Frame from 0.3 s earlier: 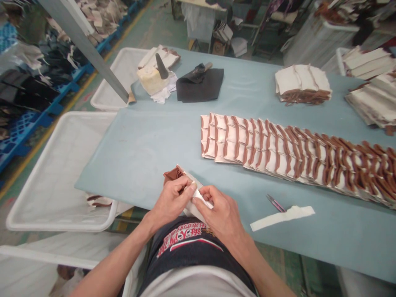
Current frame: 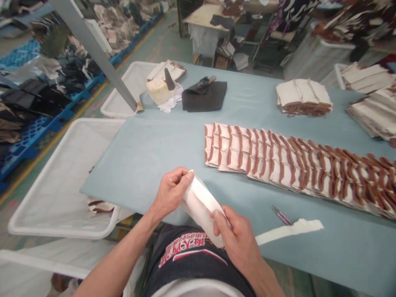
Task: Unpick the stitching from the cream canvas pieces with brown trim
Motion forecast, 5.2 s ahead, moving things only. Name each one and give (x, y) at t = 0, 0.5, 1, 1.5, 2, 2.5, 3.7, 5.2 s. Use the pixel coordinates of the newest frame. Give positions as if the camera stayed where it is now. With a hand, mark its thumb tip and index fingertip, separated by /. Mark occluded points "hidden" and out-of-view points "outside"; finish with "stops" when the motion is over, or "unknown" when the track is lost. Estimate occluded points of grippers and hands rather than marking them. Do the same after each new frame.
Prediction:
cream canvas piece with brown trim: (202, 208) (210, 216) (208, 240) (217, 286) (221, 296) outside (220, 276) hidden
left hand: (193, 173)/(191, 185) (221, 214)/(221, 222) (216, 238)/(195, 239) (224, 261)/(200, 252) (224, 257)/(222, 269) (211, 272)/(221, 274) (229, 290)/(204, 260) unknown
right hand: (214, 213)/(215, 230) (218, 230)/(223, 192) (201, 233)/(221, 238) (226, 254)/(240, 274) (229, 257)/(250, 269) (224, 280)/(244, 276) (235, 266)/(229, 269) unknown

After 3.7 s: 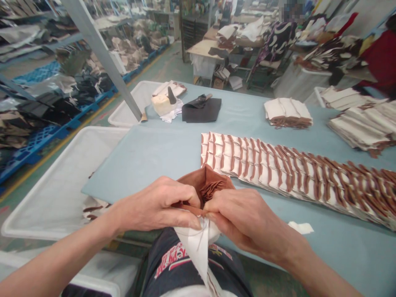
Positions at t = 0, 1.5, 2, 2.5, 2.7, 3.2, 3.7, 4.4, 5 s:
cream canvas piece with brown trim: (199, 223) hidden (242, 245) (227, 209) (229, 195) (236, 205) (238, 211) (204, 232) (207, 259)

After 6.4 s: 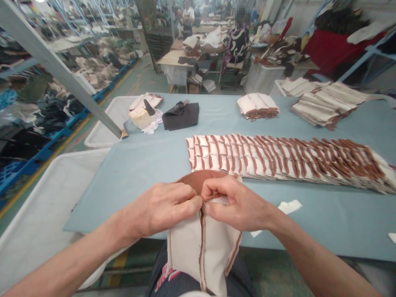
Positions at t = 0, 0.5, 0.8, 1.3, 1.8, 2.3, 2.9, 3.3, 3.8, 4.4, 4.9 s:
cream canvas piece with brown trim: (203, 233) (200, 231) (199, 230) (199, 233) (195, 222) (184, 208) (167, 217) (171, 220) (196, 224) (204, 249) (204, 255)
left hand: (190, 203)/(193, 209) (191, 204)/(196, 199) (197, 205)/(187, 214) (217, 219)/(182, 219) (181, 197)/(163, 208) (179, 187)/(171, 195) (165, 193)/(153, 203) (144, 198)/(139, 208) (182, 211)/(183, 211) (198, 223)/(196, 228) (198, 222)/(189, 232)
right hand: (208, 206)/(213, 210) (205, 201)/(208, 208) (209, 203)/(207, 212) (200, 217)/(222, 219) (218, 194)/(219, 192) (199, 188)/(203, 198) (201, 186)/(180, 172) (203, 192)/(193, 192) (195, 199)/(196, 208) (208, 218)/(213, 218) (205, 217)/(207, 221)

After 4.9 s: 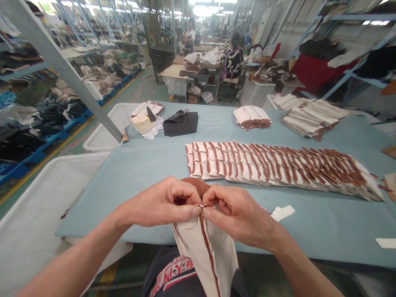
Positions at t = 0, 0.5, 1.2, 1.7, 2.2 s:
cream canvas piece with brown trim: (205, 239) (206, 234) (216, 222) (213, 216) (211, 207)
left hand: (201, 211)/(192, 220) (194, 200)/(192, 212) (198, 198)/(204, 201) (199, 191)/(200, 198) (204, 188)/(196, 194)
right hand: (206, 209)/(208, 212) (206, 200)/(211, 211) (204, 197)/(209, 200) (208, 195)/(211, 201) (208, 187)/(207, 193)

